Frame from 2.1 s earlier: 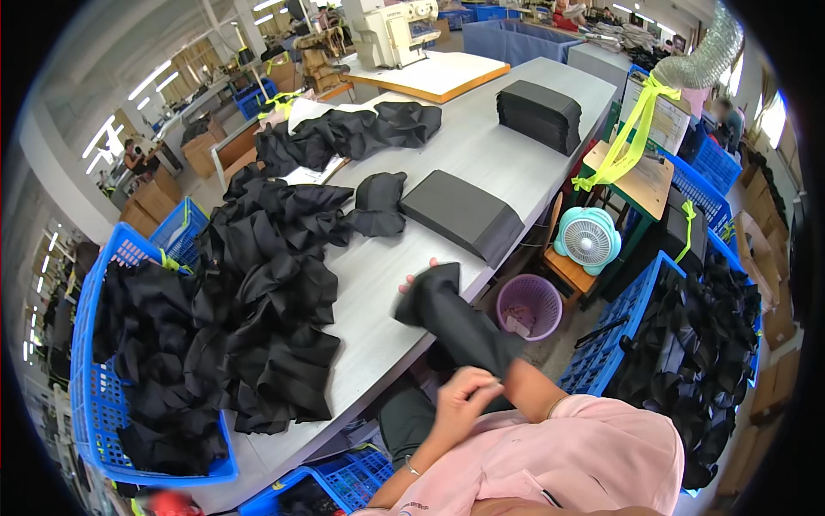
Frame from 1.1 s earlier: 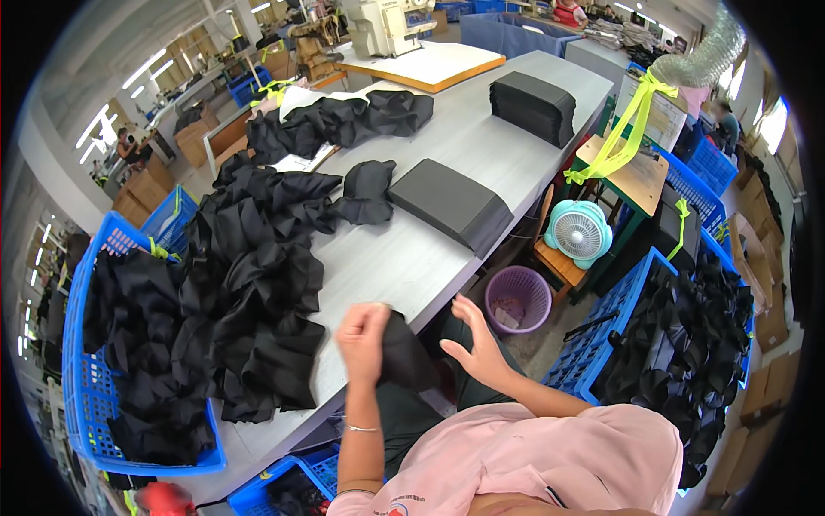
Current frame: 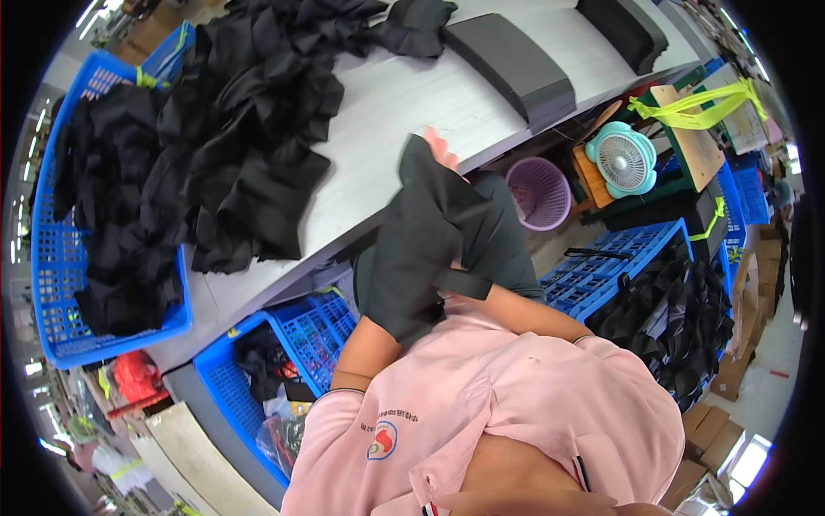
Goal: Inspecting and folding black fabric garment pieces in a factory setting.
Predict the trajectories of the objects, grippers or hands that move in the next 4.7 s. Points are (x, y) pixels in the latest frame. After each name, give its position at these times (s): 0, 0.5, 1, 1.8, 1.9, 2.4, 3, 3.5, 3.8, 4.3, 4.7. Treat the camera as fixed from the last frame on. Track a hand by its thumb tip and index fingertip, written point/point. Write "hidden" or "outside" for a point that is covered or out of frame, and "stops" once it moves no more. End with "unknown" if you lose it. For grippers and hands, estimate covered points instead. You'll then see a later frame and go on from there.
black fabric sleeve with strap: (420, 239) (385, 255) (394, 233) (369, 164) (381, 135) (391, 133) (381, 134) (385, 124) (381, 115) (387, 118) (387, 118)
left hand: (425, 216)/(437, 196) (407, 198)/(418, 176) (425, 207)/(425, 187) (359, 201)/(370, 185) (383, 196)/(389, 180) (370, 168)/(367, 156) (385, 180)/(379, 168) (368, 153)/(361, 151) (386, 158)/(372, 149) (377, 158)/(351, 137) (442, 192)/(453, 180)
right hand: (419, 262)/(407, 254) (454, 233)/(444, 227) (465, 172)/(464, 148) (449, 113)/(449, 117) (435, 78)/(432, 78) (422, 174)/(419, 163) (452, 139)/(434, 145) (457, 137)/(462, 130) (429, 162)/(436, 128) (502, 81)/(516, 62) (516, 103)/(525, 103)

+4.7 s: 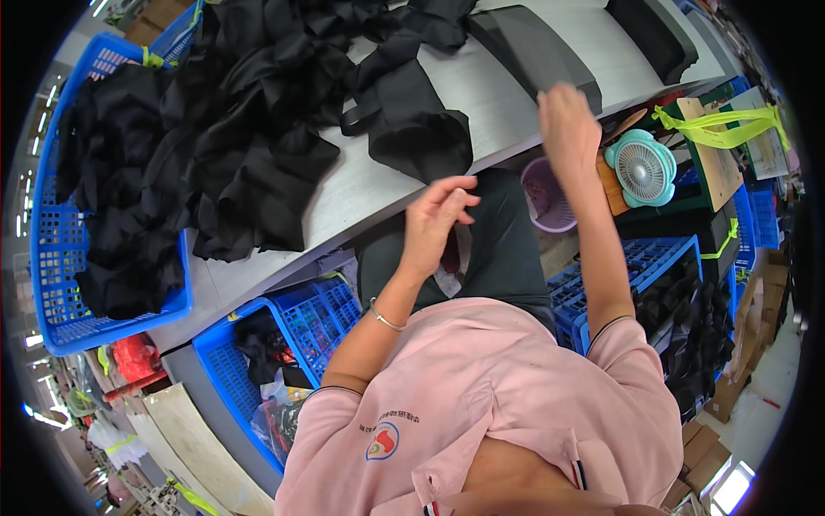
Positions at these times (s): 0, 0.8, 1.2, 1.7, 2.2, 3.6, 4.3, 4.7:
black fabric sleeve with strap: (410, 114) (410, 114) (410, 114) (424, 116) (431, 127) (451, 161) (460, 150) (436, 138)
flat black insert panel: (541, 58) (481, 217) (472, 224) (455, 192) hidden hidden hidden hidden
left hand: (456, 192)/(469, 180) (502, 219)/(507, 208) (411, 176)/(404, 161) (428, 167)/(442, 155) (441, 224)/(451, 189) (450, 230)/(449, 180) (441, 232)/(430, 186) (412, 222)/(418, 203)
right hand: (541, 103)/(551, 103) (518, 263)/(527, 243) (504, 251)/(496, 223) (477, 201)/(469, 169) (461, 174)/(456, 158) (490, 177)/(466, 165) (477, 183)/(471, 164) (452, 184)/(443, 175)

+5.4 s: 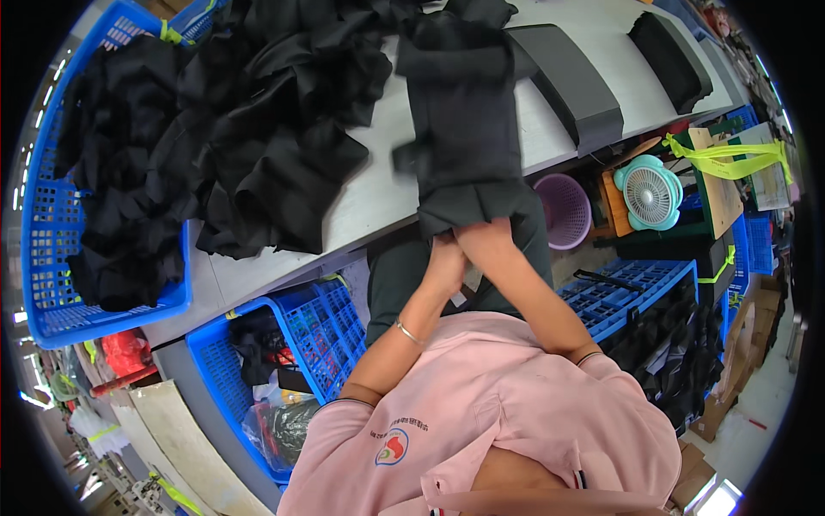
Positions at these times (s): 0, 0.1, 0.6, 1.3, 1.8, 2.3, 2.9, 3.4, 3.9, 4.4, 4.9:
black fabric sleeve with strap: (467, 132) (470, 139) (466, 150) (477, 243) (481, 238) (572, 270) hidden hidden hidden hidden hidden
black fabric sleeve with strap: (302, 181) (302, 181) (302, 181) (302, 181) (302, 181) (302, 181) (302, 181) (302, 181) (422, 171) (508, 224) (506, 254)
left hand: (475, 234)/(483, 235) (474, 236)/(483, 241) (436, 260)/(434, 249) (435, 241)/(434, 227) (438, 220)/(449, 209) (504, 236)/(509, 217) (463, 258)/(468, 249) (268, 227)/(252, 199) (388, 202)/(396, 190) (530, 308)/(538, 298) (457, 194)/(460, 177)
right hand: (449, 209)/(446, 190) (447, 206)/(450, 189) (447, 228)/(451, 214) (523, 232)/(524, 251) (514, 235)/(513, 221) (608, 261)/(611, 254) (677, 406)/(682, 414) (530, 241)/(523, 223) (411, 234)/(402, 218) (479, 157)/(474, 148) (514, 207)/(500, 187)

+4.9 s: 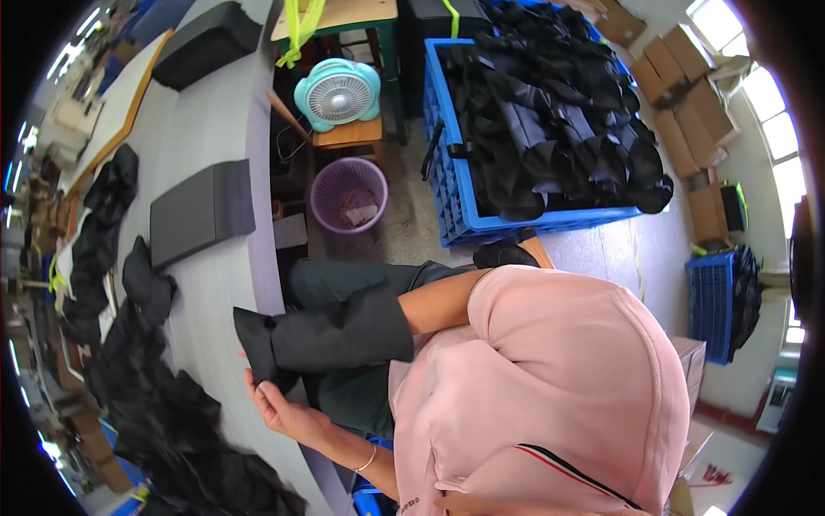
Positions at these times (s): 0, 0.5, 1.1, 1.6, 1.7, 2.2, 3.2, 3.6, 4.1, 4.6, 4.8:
black fabric sleeve with strap: (329, 338) (295, 280) (266, 403) (302, 361) (306, 376) (374, 370) (306, 426) (310, 413) (326, 412) (312, 418) (322, 412)
left hand: (264, 382)/(255, 369) (338, 328)/(303, 325) (216, 386)/(220, 377) (256, 375)/(268, 370) (246, 393)/(261, 379) (347, 372)/(349, 356) (291, 375)/(262, 379) (321, 401)/(299, 393) (337, 394)/(317, 383) (330, 411)/(312, 400) (336, 410)/(319, 398)
right hand: (269, 355)/(255, 357) (240, 288)/(234, 294) (321, 412)/(311, 406) (297, 327)/(280, 321) (296, 334)/(286, 333) (326, 395)/(321, 391) (285, 371)/(266, 365) (280, 343)/(282, 341) (304, 356)/(293, 350) (301, 340)/(304, 342) (302, 345)/(305, 346)

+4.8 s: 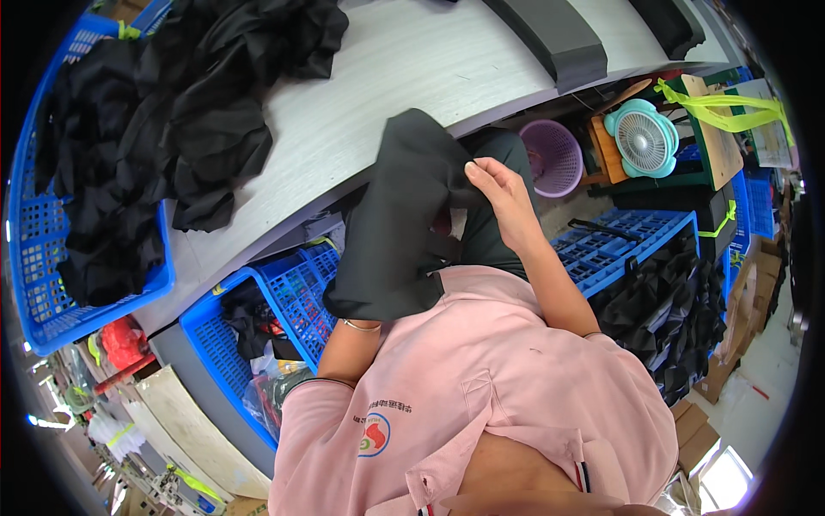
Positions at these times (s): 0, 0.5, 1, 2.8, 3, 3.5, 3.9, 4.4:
black fabric sleeve with strap: (402, 217) (425, 148) (387, 147) (419, 59) (417, 62) (419, 65) (417, 51) (416, 70)
left hand: (408, 232)/(408, 205) (403, 201)/(412, 178) (339, 176)/(369, 155) (429, 73)/(441, 75) (428, 94)/(425, 76) (420, 104)/(425, 71) (393, 86)/(383, 68) (410, 128)/(393, 99)
right hand: (472, 171)/(465, 172) (476, 60)/(459, 60) (455, 121)/(461, 73) (465, 90)/(459, 71) (465, 90)/(457, 79) (442, 104)/(446, 98) (480, 70)/(484, 78) (468, 131)/(474, 113)

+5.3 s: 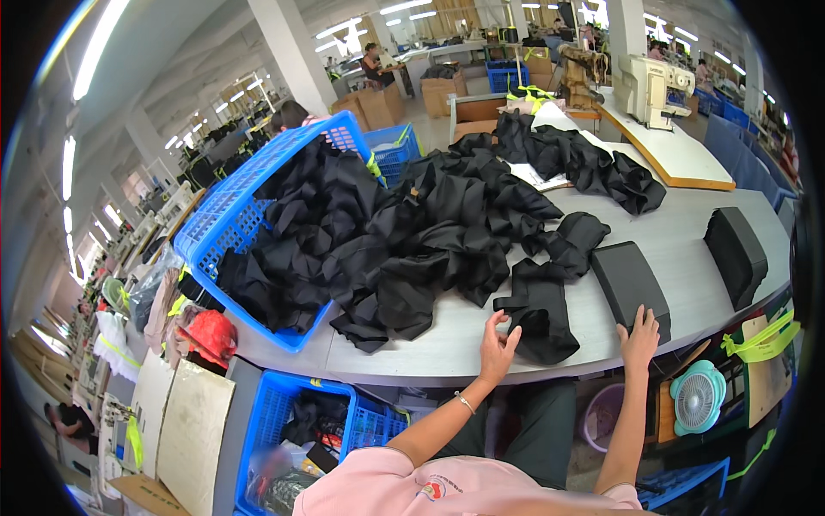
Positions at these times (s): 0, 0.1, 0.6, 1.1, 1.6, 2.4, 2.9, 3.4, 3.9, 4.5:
black fabric sleeve with strap: (541, 310) (541, 310) (541, 310) (541, 310) (541, 310) (541, 310) (543, 307) (570, 344) (559, 358) (567, 360)
flat black insert panel: (632, 286) (632, 286) (632, 286) (635, 290) (564, 412) (540, 405) (543, 408) hidden hidden hidden
left hand: (520, 331)/(503, 312) (519, 330)/(503, 313) (513, 327)/(506, 316) (510, 361)/(516, 349) (551, 394)/(584, 405) (530, 382)/(530, 367) (516, 345)/(535, 324) (541, 404)/(560, 401) (522, 412)/(524, 373) (528, 396)/(541, 373)
right hand: (623, 329)/(645, 306) (624, 324)/(644, 308) (628, 303)/(635, 297) (627, 318)/(628, 317) (545, 449)/(546, 441) (552, 432)/(556, 415) (553, 418)/(561, 393) (546, 405)/(553, 391) (564, 379)/(564, 365) (576, 381)/(565, 372)

